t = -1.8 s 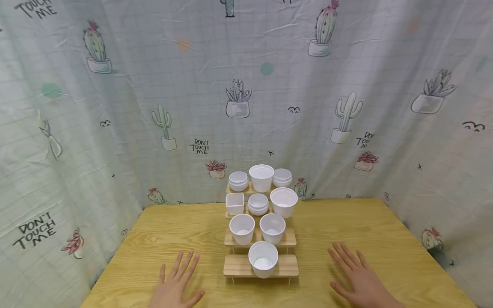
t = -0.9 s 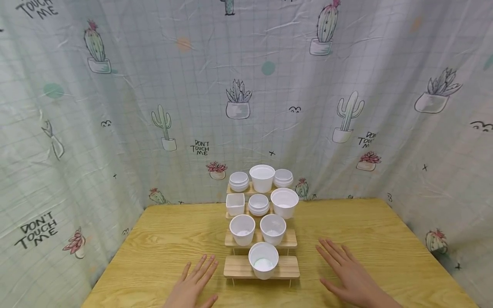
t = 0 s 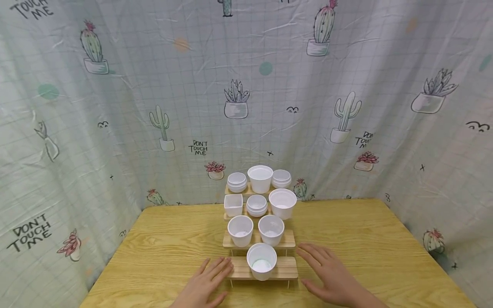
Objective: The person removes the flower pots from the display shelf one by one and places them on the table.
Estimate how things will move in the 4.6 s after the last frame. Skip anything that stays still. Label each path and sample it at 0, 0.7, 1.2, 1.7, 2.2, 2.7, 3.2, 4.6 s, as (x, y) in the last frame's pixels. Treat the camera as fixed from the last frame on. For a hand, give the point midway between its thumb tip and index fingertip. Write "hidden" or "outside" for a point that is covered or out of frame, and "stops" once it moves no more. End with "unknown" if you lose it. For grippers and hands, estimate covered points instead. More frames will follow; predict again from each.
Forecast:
small white round flower pot: (262, 261) (262, 261) (262, 261) (262, 261) (262, 261) (262, 261) (260, 262) (283, 267)
right hand: (296, 265) (282, 272) (268, 272) (257, 271) (252, 266) (247, 265) (245, 268) (266, 273)

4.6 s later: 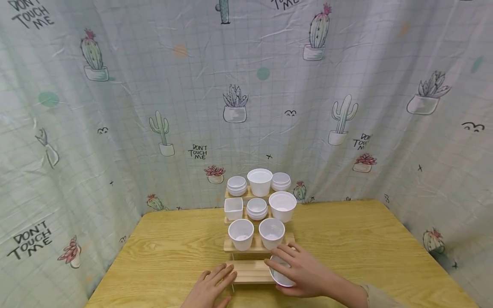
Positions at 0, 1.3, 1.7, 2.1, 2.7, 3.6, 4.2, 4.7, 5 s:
small white round flower pot: (284, 269) (323, 255) (328, 241) (327, 233) (323, 220) stops
right hand: (267, 276) (306, 256) (312, 243) (311, 232) (309, 218) stops

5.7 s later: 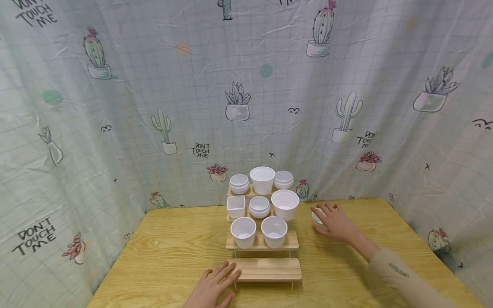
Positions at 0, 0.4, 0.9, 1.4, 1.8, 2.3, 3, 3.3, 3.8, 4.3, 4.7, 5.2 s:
small white round flower pot: (274, 232) (274, 232) (274, 232) (274, 232) (274, 232) (274, 231) (277, 231) (278, 232) (281, 233) (286, 234) (295, 235) (306, 234)
right hand: (311, 218) (307, 221) (296, 232) (283, 237) (271, 239) (269, 236) (267, 232) (267, 232) (271, 234) (277, 237) (285, 237) (297, 236)

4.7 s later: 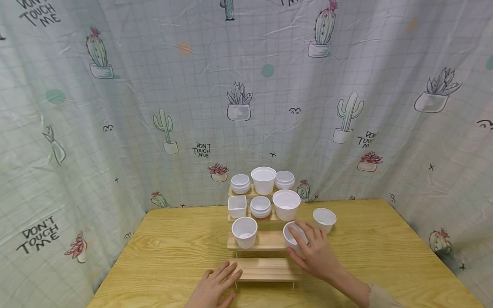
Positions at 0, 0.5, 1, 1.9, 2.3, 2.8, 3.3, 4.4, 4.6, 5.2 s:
small white round flower pot: (296, 235) (306, 234) (323, 232) (344, 224) (349, 221) stops
right hand: (287, 238) (299, 237) (315, 233) (337, 223) (343, 220) (347, 216) (344, 219) stops

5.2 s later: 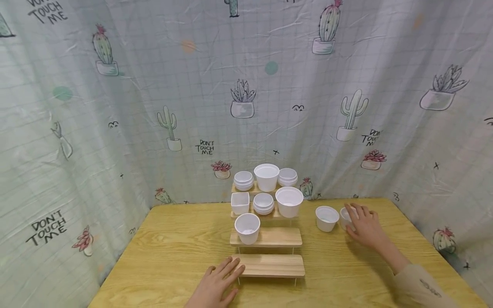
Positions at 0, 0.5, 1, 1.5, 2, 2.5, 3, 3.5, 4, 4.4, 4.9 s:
right hand: (346, 217) (334, 217) (318, 226) (298, 239) (279, 242) (260, 242) (244, 236) (236, 234) (236, 234) (237, 236) (240, 240)

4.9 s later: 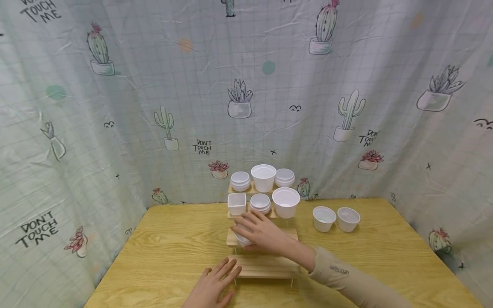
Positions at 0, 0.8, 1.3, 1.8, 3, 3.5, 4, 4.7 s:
small white round flower pot: (246, 233) (275, 246) (292, 248) (304, 247) (333, 236) (352, 230) (371, 224) (374, 218)
right hand: (236, 241) (265, 254) (282, 255) (292, 252) (322, 238) (341, 232) (361, 225) (363, 218)

